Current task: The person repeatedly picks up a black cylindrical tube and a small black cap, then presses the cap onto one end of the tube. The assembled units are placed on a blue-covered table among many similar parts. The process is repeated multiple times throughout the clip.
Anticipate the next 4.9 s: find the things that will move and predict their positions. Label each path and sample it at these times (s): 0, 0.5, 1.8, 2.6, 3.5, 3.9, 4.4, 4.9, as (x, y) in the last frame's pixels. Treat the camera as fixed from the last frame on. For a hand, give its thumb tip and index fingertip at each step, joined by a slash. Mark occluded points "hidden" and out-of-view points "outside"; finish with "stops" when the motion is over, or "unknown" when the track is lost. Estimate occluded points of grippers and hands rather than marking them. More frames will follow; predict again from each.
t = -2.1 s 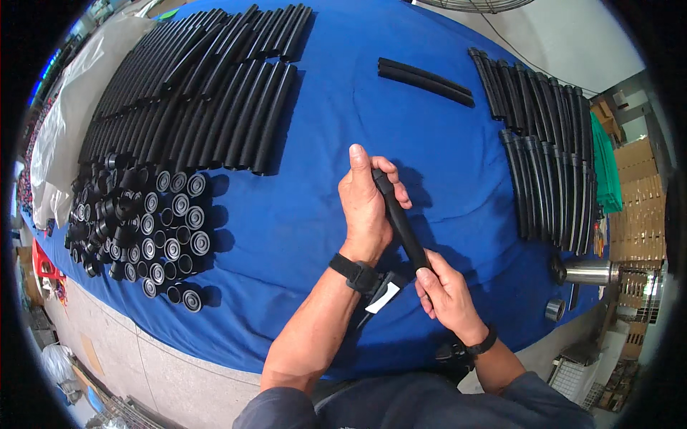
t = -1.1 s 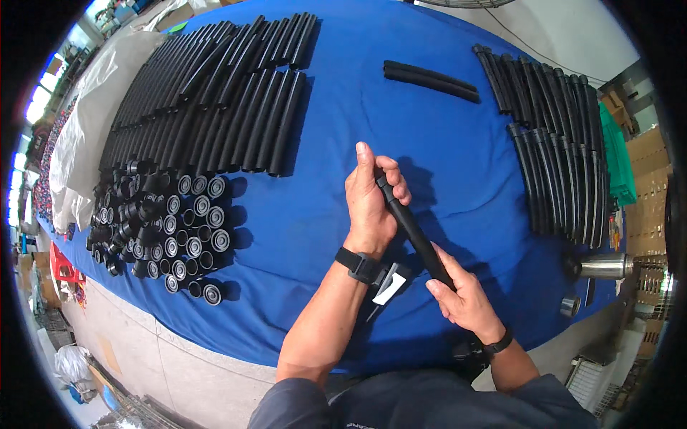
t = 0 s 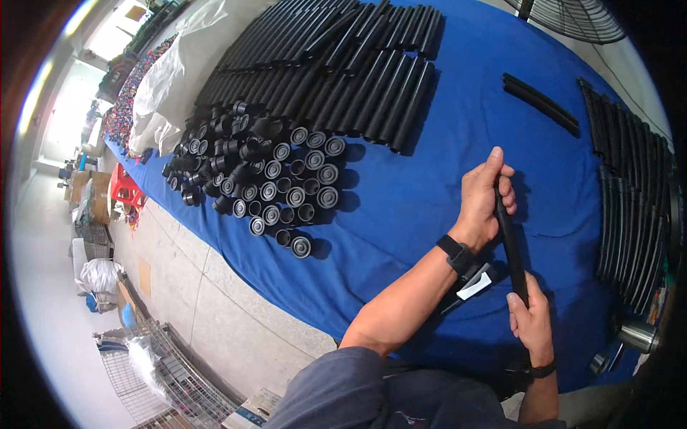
black cylindrical tube: (512, 247) (512, 247) (526, 255) (522, 253) (523, 259) (515, 254) (525, 244) (527, 256)
small black cap: (498, 180) (496, 178) (515, 187) (505, 186) (501, 182) (499, 192) (509, 178) (511, 179)
left hand: (495, 147)/(506, 173) (491, 143)/(507, 170) (532, 165)/(530, 178) (526, 187)/(516, 197) (520, 176)/(514, 186) (518, 172)/(509, 190) (532, 178)/(522, 189) (534, 180)/(528, 188)
right hand: (510, 295)/(514, 271) (512, 295)/(509, 276) (534, 282)/(523, 272) (520, 300)/(515, 277) (525, 300)/(509, 285) (514, 298)/(510, 272) (519, 293)/(530, 261) (531, 299)/(517, 279)

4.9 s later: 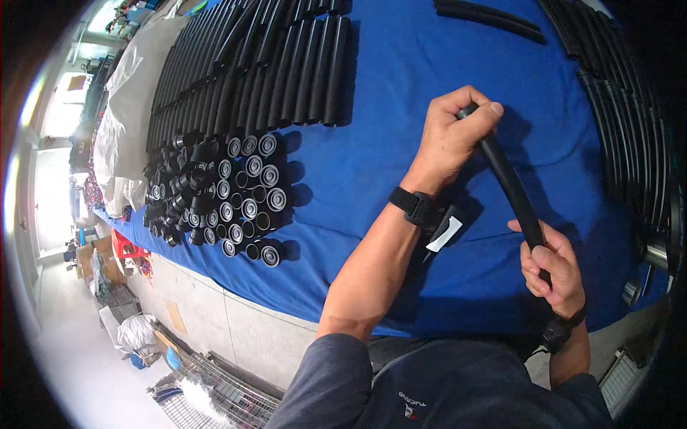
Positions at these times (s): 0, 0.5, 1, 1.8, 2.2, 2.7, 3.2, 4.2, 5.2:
black cylindrical tube: (516, 198) (520, 201) (516, 197) (519, 201) (518, 196) (516, 198) (518, 199) (514, 206) (590, 164)
small black cap: (469, 113) (473, 117) (470, 116) (478, 118) (476, 118) (472, 116) (478, 119) (467, 124) (565, 98)
left hand: (498, 107)/(495, 118) (500, 111)/(496, 123) (497, 108)/(493, 122) (506, 115)/(499, 124) (504, 112)/(498, 123) (501, 110)/(495, 122) (508, 119)/(499, 124) (487, 112)/(483, 124) (494, 112)/(496, 95)
right hand: (534, 248)/(513, 225) (537, 243)/(516, 227) (527, 247)/(513, 221) (527, 252)/(517, 228) (525, 248)/(517, 226) (532, 245)/(514, 222) (529, 243)/(515, 230) (529, 248)/(504, 234) (594, 208)/(604, 197)

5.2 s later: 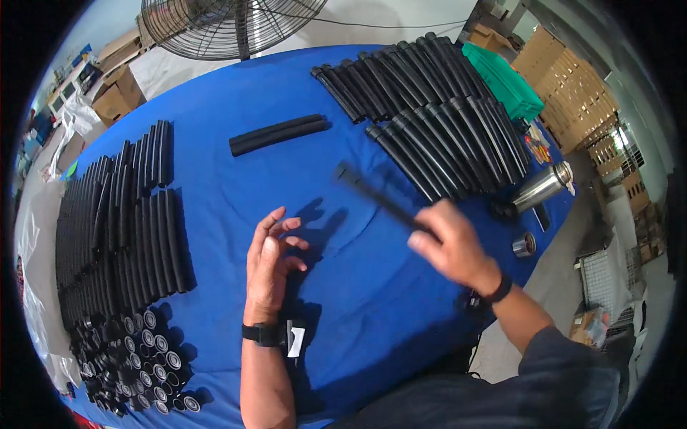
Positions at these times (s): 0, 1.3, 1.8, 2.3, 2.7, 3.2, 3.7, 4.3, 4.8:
black cylindrical tube: (393, 208) (463, 140) hidden hidden hidden hidden hidden hidden hidden
small black cap: (345, 174) (445, 105) hidden hidden hidden hidden hidden hidden hidden
black cylindrical tube: (280, 137) (280, 137) (280, 137) (286, 166) (305, 217) (336, 260) (331, 265) (330, 265) (341, 252)
small black cap: (173, 360) (173, 360) (173, 360) (173, 360) (173, 360) (173, 360) (173, 360) (184, 362) (254, 248)
left hand: (273, 238)/(286, 212) (300, 242)/(303, 225) (299, 237)/(305, 225) (297, 230)/(307, 243) (214, 233)/(203, 229) (226, 254)/(212, 245) (178, 359)/(168, 354) (194, 364)/(180, 355) (233, 245)/(246, 230)
right hand: (415, 238)/(422, 221) (455, 161)/(463, 148) (308, 157)/(302, 129) (305, 174)/(297, 147) (344, 218)/(339, 203) (368, 283)/(377, 266) (361, 287)/(375, 271) (361, 289)/(374, 272) (369, 271)/(373, 258)

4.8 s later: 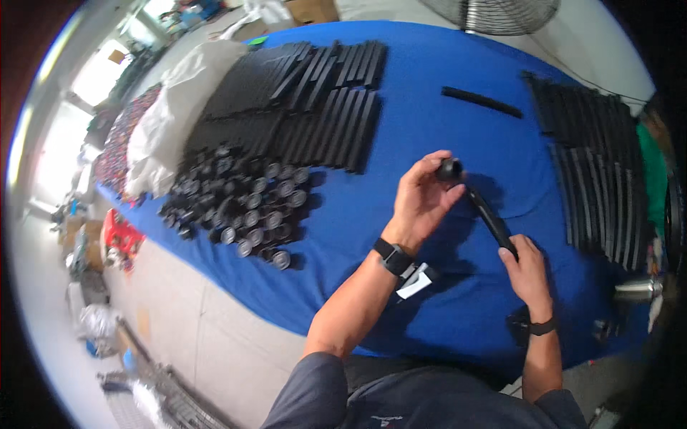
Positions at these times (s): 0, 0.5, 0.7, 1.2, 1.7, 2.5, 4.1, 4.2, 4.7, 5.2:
black cylindrical tube: (493, 222) (504, 250) (504, 253) (508, 253) (507, 251) (518, 254) (466, 250) (465, 250) (465, 244) (467, 255)
small black cap: (450, 169) hidden hidden hidden hidden (472, 203) (443, 192) (443, 192) (443, 192) (442, 199)
left hand: (433, 158)/(447, 155) (493, 250)/(508, 231) (490, 256)/(509, 237) (490, 255)/(511, 236) (489, 248)/(510, 233) (462, 178)/(482, 193) (428, 167)/(453, 189) (429, 167)/(451, 190) (426, 167)/(457, 186) (424, 156)/(453, 178)
right hand: (502, 251)/(509, 244) (499, 287)/(517, 254) (500, 285)/(518, 254) (512, 277)/(520, 243) (510, 281)/(520, 244) (527, 260)/(506, 260) (471, 269)/(462, 259) (471, 269)/(463, 259) (471, 272)/(470, 257) (478, 282)/(476, 255)

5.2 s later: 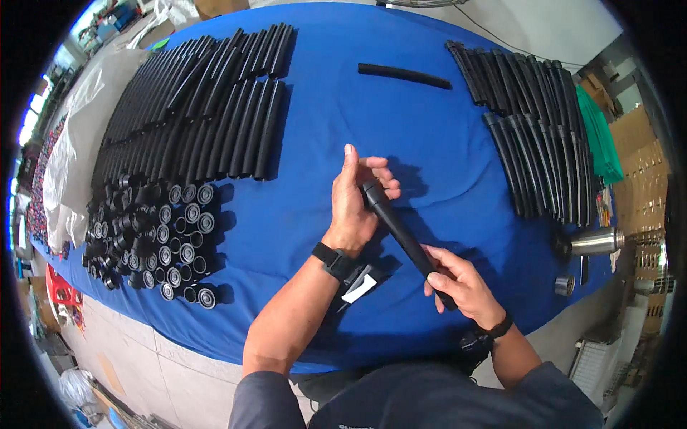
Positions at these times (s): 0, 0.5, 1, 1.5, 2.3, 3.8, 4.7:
black cylindrical tube: (410, 247) (394, 237) (405, 240) (414, 243) (416, 249) (421, 246) (436, 248)
small black cap: (371, 192) (354, 186) (358, 190) (375, 198) (375, 203) (374, 189) (398, 189)
left hand: (343, 146)/(381, 165) (335, 152)/(361, 176) (336, 150)/(363, 168) (380, 167)/(383, 181) (387, 176)/(386, 180) (392, 175)/(393, 178) (426, 194)/(421, 191)
right hand: (430, 276)/(420, 245) (409, 279)/(412, 239) (419, 268)/(420, 237) (427, 277)/(427, 244) (426, 285)/(427, 261) (441, 276)/(422, 268) (460, 279)/(441, 275)

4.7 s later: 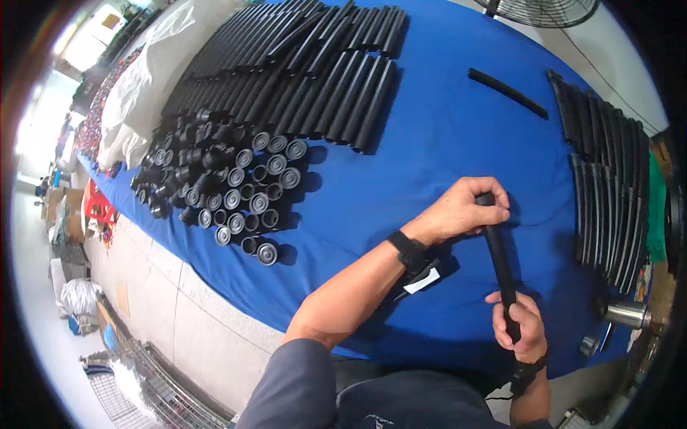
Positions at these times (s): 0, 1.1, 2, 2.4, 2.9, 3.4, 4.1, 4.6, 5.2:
black cylindrical tube: (501, 268) (504, 259) (500, 266) (495, 259) (488, 260) (489, 259) (496, 268) (500, 261) (517, 253)
small black cap: (485, 201) (484, 193) (479, 194) (475, 194) (464, 194) (468, 195) (468, 203) (470, 201) (498, 195)
left hand: (510, 214)/(505, 209) (507, 203)/(503, 200) (504, 204)/(502, 200) (500, 203)/(497, 200) (488, 200)/(485, 196) (489, 200)/(484, 200) (491, 210)/(476, 213) (489, 209)/(477, 210) (499, 218)/(494, 196)
right hand: (511, 305)/(495, 296) (504, 300)/(499, 284) (508, 301)/(492, 294) (498, 304)/(493, 287) (501, 298)/(490, 288) (495, 301)/(487, 289) (503, 300)/(495, 303) (503, 297)/(509, 282) (524, 287)/(535, 277)

